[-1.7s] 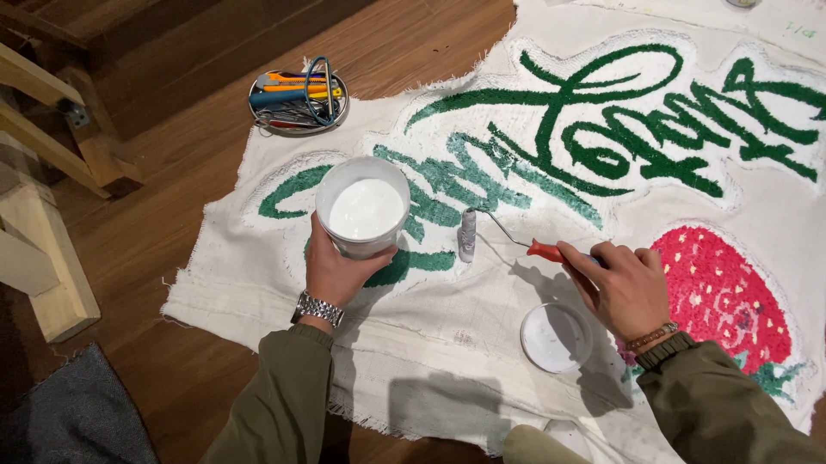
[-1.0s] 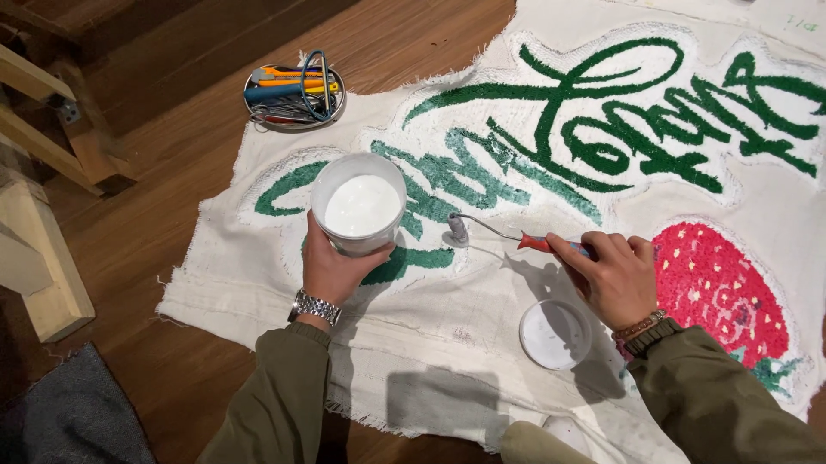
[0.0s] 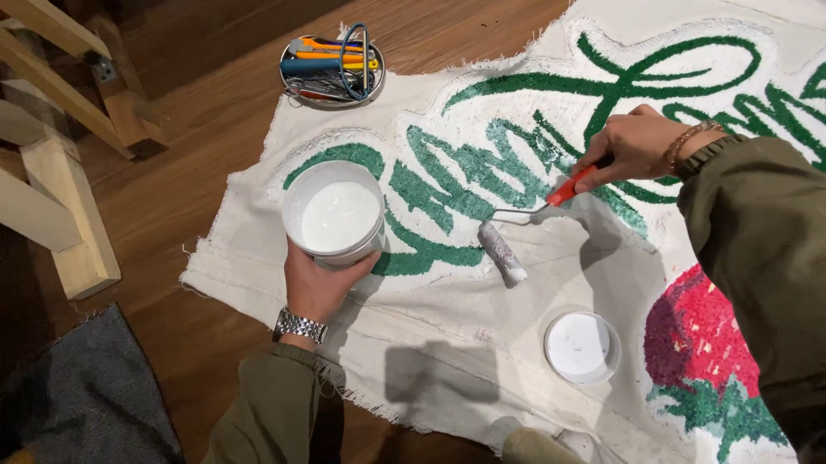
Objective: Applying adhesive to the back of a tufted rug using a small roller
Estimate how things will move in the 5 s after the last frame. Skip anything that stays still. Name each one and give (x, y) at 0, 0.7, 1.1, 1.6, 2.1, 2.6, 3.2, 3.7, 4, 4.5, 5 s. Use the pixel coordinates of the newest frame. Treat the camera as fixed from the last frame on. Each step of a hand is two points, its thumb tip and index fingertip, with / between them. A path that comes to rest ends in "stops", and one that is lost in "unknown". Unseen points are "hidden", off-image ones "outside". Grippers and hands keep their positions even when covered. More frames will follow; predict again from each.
white plastic tub of glue: (334, 214) (329, 210) (316, 210) (273, 217) (276, 211) (296, 213) (297, 210) (290, 216) (295, 213) (301, 212) (301, 217)
small paint roller with red handle: (542, 208) (502, 242) (528, 243) (478, 193) (456, 215) (471, 214) (485, 208) (487, 200) (470, 203) (551, 198) (550, 211)
left hand: (376, 257)/(310, 207) (374, 257)/(307, 210) (366, 257)/(293, 212) (330, 258)/(255, 227) (335, 243)/(252, 221) (350, 248)/(273, 217) (353, 246)/(271, 218) (342, 256)/(267, 226) (349, 255)/(272, 223) (354, 247)/(287, 214) (357, 255)/(283, 223)
right hand: (579, 193)/(577, 184) (550, 249)/(538, 231) (581, 262)/(571, 241) (517, 220)/(516, 199) (497, 235)/(487, 215) (509, 242)/(503, 217) (520, 235)/(509, 214) (527, 219)/(513, 202) (509, 220)/(495, 202) (607, 191)/(579, 185) (591, 198)/(573, 190)

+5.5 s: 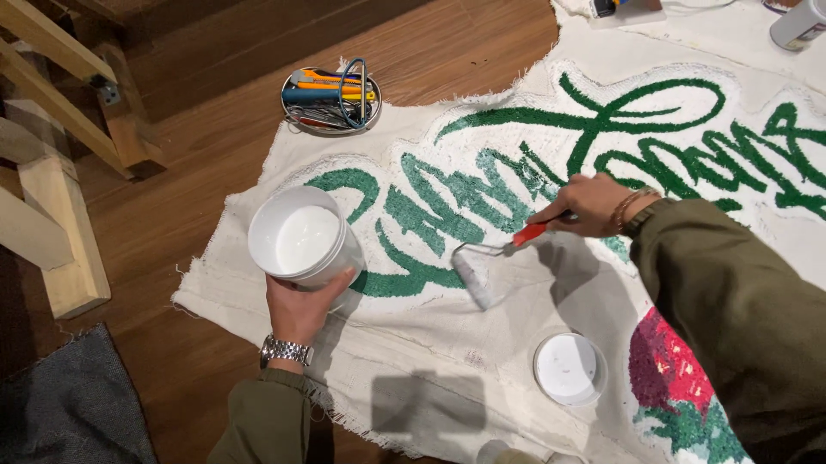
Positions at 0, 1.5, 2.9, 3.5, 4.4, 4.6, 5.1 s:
white plastic tub of glue: (303, 237) (300, 231) (207, 255) (229, 248) (237, 247) (251, 248) (274, 240)
small paint roller with red handle: (512, 242) (470, 259) (418, 280) (429, 276) (556, 249) (510, 248) (548, 222)
left hand: (354, 275)/(280, 241) (352, 271)/(278, 237) (274, 282)/(198, 260) (285, 274)/(229, 248) (291, 275)/(241, 246) (302, 277)/(244, 249) (323, 270)/(268, 239)
right hand: (545, 229)/(529, 224) (506, 255)/(490, 247) (455, 286)/(442, 273) (468, 270)/(452, 263) (596, 248)/(582, 246) (548, 248)/(534, 245) (589, 224)/(573, 226)

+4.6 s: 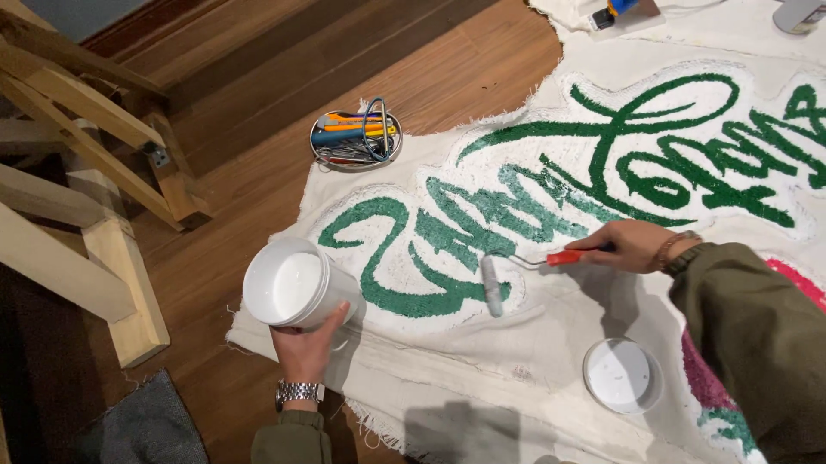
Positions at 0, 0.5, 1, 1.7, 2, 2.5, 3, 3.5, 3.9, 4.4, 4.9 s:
white plastic tub of glue: (298, 284) (318, 273) (327, 260) (298, 188) (327, 185) (400, 171) (410, 161) (362, 164) (335, 169) (338, 168) (341, 172)
small paint roller with red handle: (543, 260) (579, 230) (457, 199) (463, 180) (467, 142) (476, 169) (486, 170) (496, 181) (475, 203) (468, 189) (517, 182)
left hand: (348, 307)/(290, 285) (367, 298)/(311, 273) (378, 282)/(323, 258) (354, 234)/(283, 192) (362, 238)/(305, 184) (400, 223)/(369, 155) (415, 213)/(382, 150) (378, 211)/(332, 156) (362, 213)/(311, 169) (365, 212)/(317, 173) (370, 215)/(318, 172)
right hand: (583, 256)/(567, 254) (622, 229)/(605, 232) (488, 210)/(481, 198) (492, 196)/(483, 183) (497, 160)/(489, 146) (538, 218)/(516, 168) (525, 224)/(518, 183) (532, 220)/(519, 197) (493, 239)/(496, 220) (485, 221)/(488, 204) (531, 219)/(537, 203)

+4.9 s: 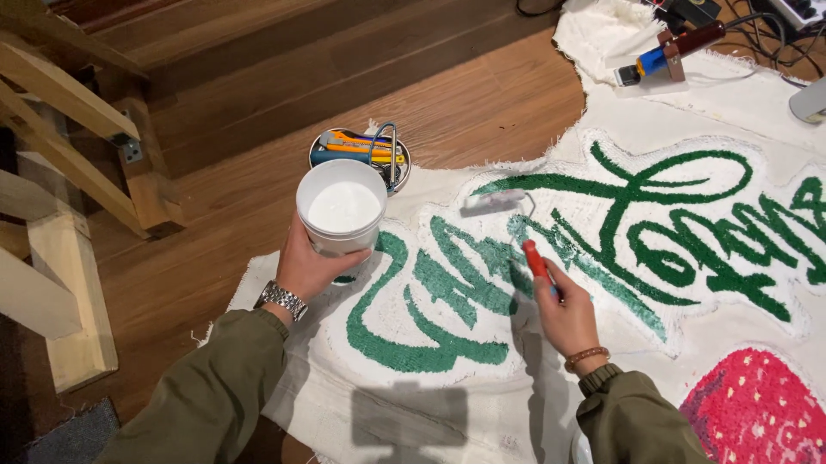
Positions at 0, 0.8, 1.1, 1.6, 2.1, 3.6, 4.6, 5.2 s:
white plastic tub of glue: (341, 208) (349, 209) (352, 211) (365, 210) (431, 224) (428, 221) (430, 227) (432, 230)
small paint roller with red handle: (525, 238) (581, 222) (602, 213) (596, 232) (541, 250) (576, 235) (635, 243) (630, 255)
left hand: (368, 261)/(315, 202) (379, 257)/(328, 197) (381, 259)/(330, 198) (390, 260)/(344, 197) (425, 272)/(406, 194) (441, 274)/(402, 198) (444, 281)/(406, 205) (446, 282)/(409, 209)
right hand: (536, 282)/(542, 262) (583, 259)/(593, 244) (602, 256)/(615, 235) (617, 284)/(607, 248) (572, 324)/(575, 271) (584, 274)/(588, 258) (635, 281)/(642, 268) (637, 298)/(642, 281)

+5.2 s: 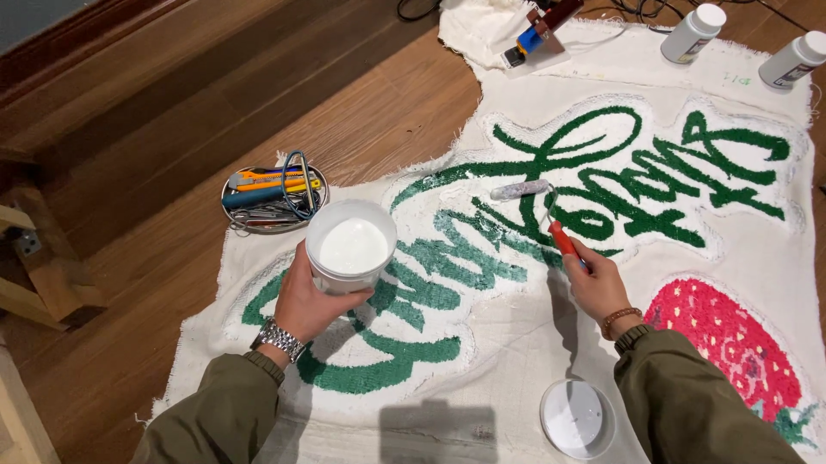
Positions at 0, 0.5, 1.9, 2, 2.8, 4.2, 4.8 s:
white plastic tub of glue: (350, 246) (342, 249) (295, 270) (296, 267) (282, 277) (295, 273) (306, 270)
small paint roller with red handle: (551, 220) (580, 243) (562, 187) (499, 190) (535, 183) (436, 213) (473, 211)
left hand: (374, 293)/(325, 231) (369, 295)/(319, 236) (329, 314)/(284, 259) (331, 310)/(283, 255) (320, 322)/(273, 267) (328, 319)/(283, 264) (338, 317)/(293, 258)
right hand: (566, 259)/(569, 242) (596, 286)/(596, 266) (587, 185)/(590, 193) (526, 187)/(527, 194) (567, 177)/(571, 178) (465, 211)/(470, 219) (505, 211)/(513, 229)

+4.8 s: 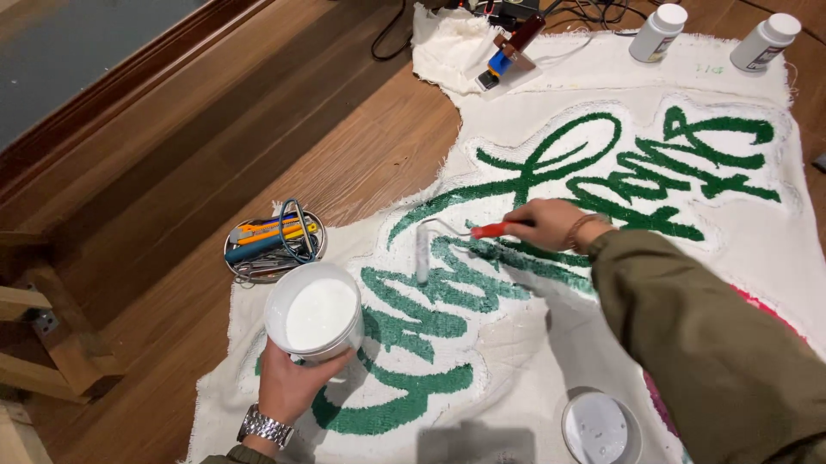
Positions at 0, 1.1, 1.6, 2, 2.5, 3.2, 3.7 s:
white plastic tub of glue: (314, 313) (375, 301) (373, 299) (378, 302) (368, 306) (357, 310) (361, 310)
small paint roller with red handle: (470, 232) (447, 298) (468, 290) (496, 280) (522, 245) (492, 237) (503, 228)
left hand: (350, 356)/(300, 303) (394, 351)/(338, 282) (393, 351)/(345, 286) (402, 351)/(345, 284) (395, 353)/(341, 294) (389, 353)/(332, 300) (388, 359)/(335, 294)
right hand: (502, 228)/(512, 245) (518, 325)/(499, 301) (529, 332)/(517, 299) (553, 309)/(528, 305) (547, 278)/(548, 269) (514, 267)/(518, 255) (527, 260)/(523, 266)

